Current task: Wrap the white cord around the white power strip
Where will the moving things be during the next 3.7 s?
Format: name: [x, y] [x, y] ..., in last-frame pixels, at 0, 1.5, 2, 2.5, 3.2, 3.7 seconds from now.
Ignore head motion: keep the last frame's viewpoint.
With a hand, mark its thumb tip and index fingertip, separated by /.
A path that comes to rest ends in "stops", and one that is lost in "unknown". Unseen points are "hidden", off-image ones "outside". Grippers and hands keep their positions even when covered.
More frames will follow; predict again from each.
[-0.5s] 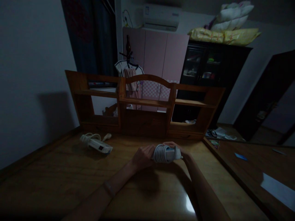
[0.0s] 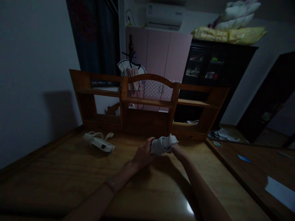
white power strip with coiled cord: [160, 146] [154, 142] [153, 143] [150, 140] stops
left hand: [157, 153]/[155, 140] [157, 149]/[152, 139] [157, 149]/[152, 144] [155, 145]/[151, 141] [154, 145]/[151, 142] [154, 145]/[151, 146]
right hand: [164, 144]/[164, 147] [158, 144]/[162, 147] [158, 145]/[162, 147] [159, 147]/[157, 142] [159, 146]/[156, 141] [159, 147]/[155, 141]

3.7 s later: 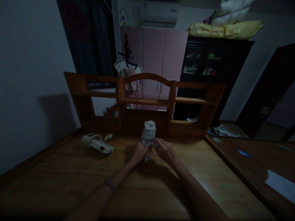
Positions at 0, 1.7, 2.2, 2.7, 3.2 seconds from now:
white power strip with coiled cord: [147, 140] [147, 141] [149, 143] [151, 142] [157, 144]
right hand: [157, 146]/[153, 140] [156, 142]/[157, 139] [156, 143]/[158, 142] [157, 140]/[158, 138] [155, 143]/[163, 135]

